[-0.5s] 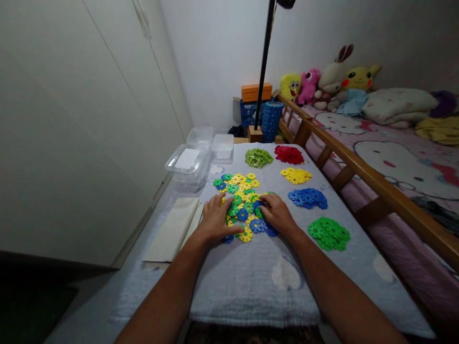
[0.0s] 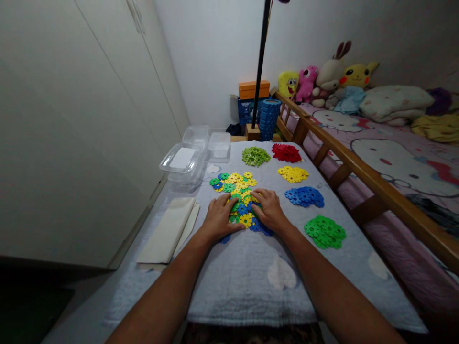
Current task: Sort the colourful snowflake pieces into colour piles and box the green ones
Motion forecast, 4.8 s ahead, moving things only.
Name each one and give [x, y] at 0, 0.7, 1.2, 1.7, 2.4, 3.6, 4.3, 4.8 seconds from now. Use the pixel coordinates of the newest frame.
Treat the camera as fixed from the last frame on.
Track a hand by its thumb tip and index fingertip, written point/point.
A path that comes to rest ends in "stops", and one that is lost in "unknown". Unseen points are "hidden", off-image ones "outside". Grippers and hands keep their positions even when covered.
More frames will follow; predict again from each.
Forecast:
yellow snowflake piece: hidden hidden [258, 196] [295, 171] hidden hidden hidden hidden
yellow snowflake piece: hidden hidden hidden hidden hidden [271, 192] [296, 171] hidden
left hand: [243, 227]/[238, 200] [233, 206]/[232, 195] [231, 205]/[230, 195] [235, 210]/[232, 197] [235, 210]/[231, 197] [238, 200]/[233, 184] [241, 224]/[232, 194] [241, 220]/[232, 194]
right hand: [254, 205]/[249, 196] [256, 202]/[252, 201] [263, 196]/[264, 192] [297, 172]/[298, 171] [265, 198]/[260, 194] [272, 190]/[267, 187] [299, 170]/[296, 169] [252, 182]/[244, 174]

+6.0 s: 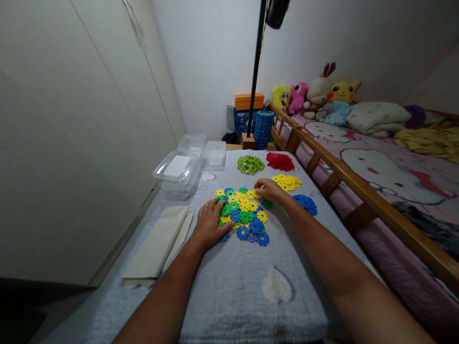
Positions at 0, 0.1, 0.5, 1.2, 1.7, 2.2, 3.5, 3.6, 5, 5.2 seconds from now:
yellow snowflake piece: [257, 194] [263, 189] [283, 178] hidden hidden hidden hidden hidden hidden hidden
green snowflake piece: [267, 204] [267, 204] [267, 204] [269, 207] [316, 233] hidden hidden hidden hidden hidden
yellow snowflake piece: [263, 217] [263, 217] [263, 217] [263, 217] [263, 217] [263, 217] [288, 181] [288, 179] hidden hidden
right hand: [259, 192]/[255, 190] [265, 187]/[262, 185] [285, 181]/[283, 180] [273, 205]/[268, 204] [313, 225]/[313, 226] [304, 222]/[301, 221] [291, 183]/[288, 182] [292, 179]/[287, 178] [256, 202]/[250, 194] [256, 203]/[252, 195]

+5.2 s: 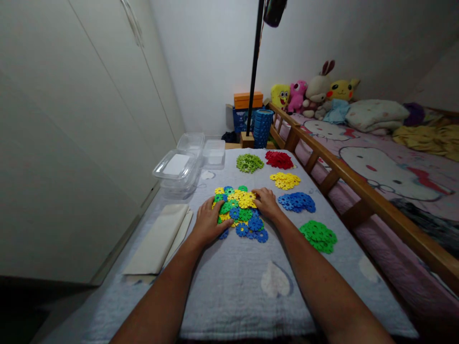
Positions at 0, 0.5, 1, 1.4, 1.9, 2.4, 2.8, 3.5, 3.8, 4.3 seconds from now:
yellow snowflake piece: [252, 199] [266, 185] hidden hidden hidden hidden hidden hidden hidden hidden
yellow snowflake piece: hidden [253, 206] [253, 206] [253, 206] [253, 204] [288, 177] [292, 179] hidden hidden hidden
right hand: [255, 201]/[251, 193] [270, 186]/[270, 184] unknown

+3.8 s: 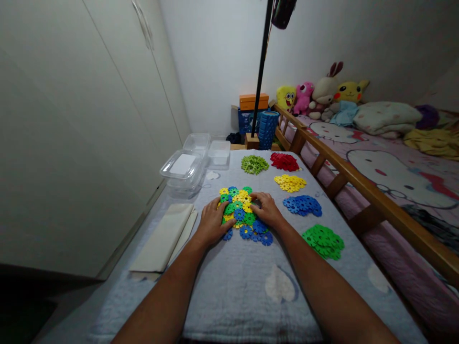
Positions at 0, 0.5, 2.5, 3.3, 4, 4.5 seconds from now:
yellow snowflake piece: hidden hidden hidden [252, 210] [265, 196] hidden

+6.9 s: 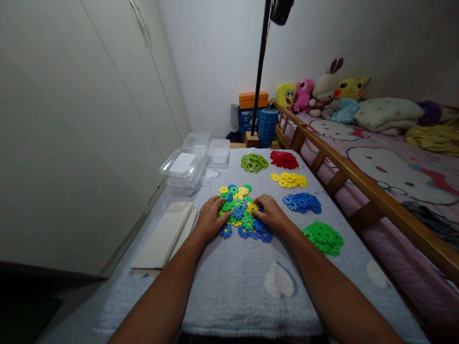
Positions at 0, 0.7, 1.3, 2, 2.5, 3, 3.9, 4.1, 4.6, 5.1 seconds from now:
yellow snowflake piece: [252, 208] [285, 177] hidden hidden hidden hidden hidden hidden hidden hidden
green snowflake piece: hidden hidden hidden hidden hidden hidden hidden hidden [256, 205] [299, 230]
left hand: [229, 212]/[227, 201] [228, 211]/[227, 201] [230, 210]/[224, 198] [235, 200]/[231, 191] [247, 196]/[248, 192] [237, 237]/[232, 198] [240, 234]/[228, 203] [240, 235]/[231, 204] [239, 230]/[232, 204] [232, 218]/[229, 203]
right hand: [253, 211]/[253, 208] [288, 179]/[288, 177] [257, 196]/[254, 190] [255, 197]/[251, 194] [259, 197]/[254, 189] [258, 198]/[254, 191] [264, 206]/[262, 209] [255, 210]/[253, 213] [260, 201]/[260, 202] [301, 228]/[300, 229]

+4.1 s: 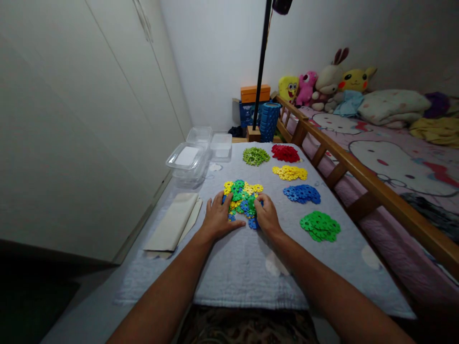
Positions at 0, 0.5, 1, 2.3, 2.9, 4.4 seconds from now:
green snowflake piece: hidden [258, 196] [298, 219] hidden hidden hidden
left hand: [243, 224]/[233, 195] [241, 219]/[234, 195] [235, 208]/[232, 195] [241, 219]/[236, 197] stops
right hand: [256, 201]/[255, 203] [262, 192]/[262, 193] [300, 217]/[299, 218] [286, 189]/[284, 185] [289, 192]/[287, 190] [291, 189]/[289, 191]

